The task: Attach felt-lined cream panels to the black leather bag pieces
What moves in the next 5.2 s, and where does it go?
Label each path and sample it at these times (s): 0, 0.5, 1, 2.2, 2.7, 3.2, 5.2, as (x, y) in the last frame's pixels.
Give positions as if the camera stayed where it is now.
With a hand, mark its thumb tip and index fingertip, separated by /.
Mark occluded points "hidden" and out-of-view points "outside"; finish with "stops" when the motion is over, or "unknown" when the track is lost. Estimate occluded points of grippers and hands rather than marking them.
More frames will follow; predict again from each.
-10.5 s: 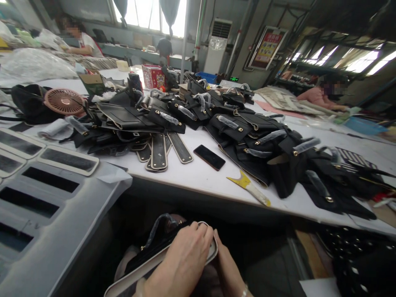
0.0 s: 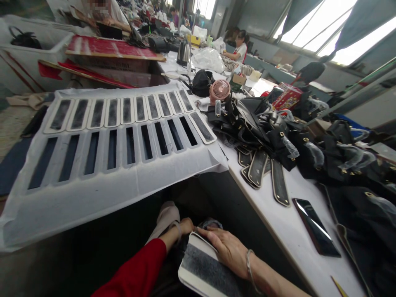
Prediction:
black leather bag with felt-lined cream panel: (213, 272) (212, 270) (224, 281) (213, 271) (210, 268) (215, 274) (229, 267)
right hand: (207, 231)/(195, 232) (208, 229)/(197, 226) (216, 226)/(202, 237) (203, 236)/(192, 232) (200, 236)/(190, 229) (209, 240)/(197, 225) unknown

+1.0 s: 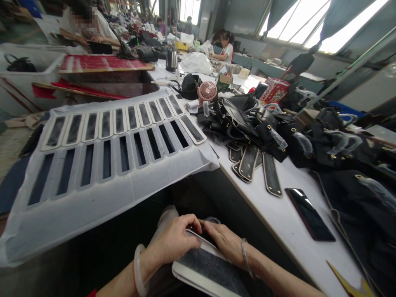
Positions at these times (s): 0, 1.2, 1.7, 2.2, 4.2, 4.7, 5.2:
black leather bag with felt-lined cream panel: (213, 272) (203, 265) (200, 262) (208, 268) (219, 260) (221, 261) (221, 270)
right hand: (205, 222)/(194, 233) (192, 232)/(184, 231) (190, 233)/(182, 227) (198, 235)/(190, 223) unknown

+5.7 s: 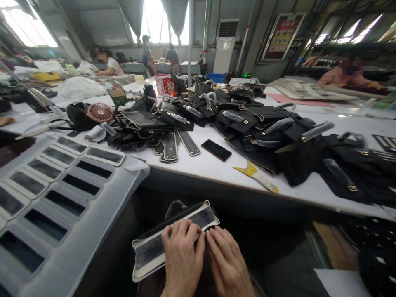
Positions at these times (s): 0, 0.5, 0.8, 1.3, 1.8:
left hand: (200, 232)/(203, 234) (187, 242)/(189, 245) (177, 247)/(180, 250) (163, 257)/(164, 256) (146, 267)/(142, 258)
right hand: (217, 253)/(207, 235) (204, 257)/(196, 239) (194, 264)/(187, 246) (179, 274)/(170, 257) (165, 285)/(154, 267)

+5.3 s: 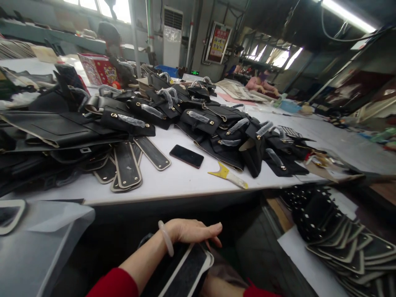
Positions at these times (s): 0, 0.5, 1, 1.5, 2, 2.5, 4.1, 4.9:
black leather bag with felt-lined cream panel: (184, 274) (184, 276) (184, 277) (184, 274) (186, 270) (186, 268) (178, 290) (182, 286)
yellow notched scraper tool: (228, 175) (228, 175) (234, 180) (228, 271) (224, 268) (219, 270) (235, 262) (195, 223)
left hand: (223, 225)/(220, 252) (221, 243)/(216, 249) (210, 276)/(221, 249) (214, 268)/(218, 237) (215, 261)/(217, 231) (208, 259)/(218, 227) (196, 237)/(196, 230) (196, 236)/(203, 232)

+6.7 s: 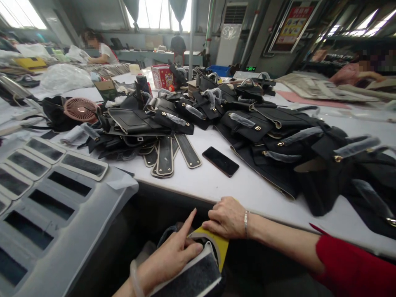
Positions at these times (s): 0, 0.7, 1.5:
black leather bag with felt-lined cream panel: (193, 275) (196, 271) (191, 284)
yellow notched scraper tool: (215, 239) (217, 242) (221, 251)
left hand: (200, 246)/(195, 211) (202, 246)/(205, 229) (204, 251)/(216, 237)
right hand: (203, 224)/(217, 225) (198, 230)/(212, 226) (202, 235)/(215, 233)

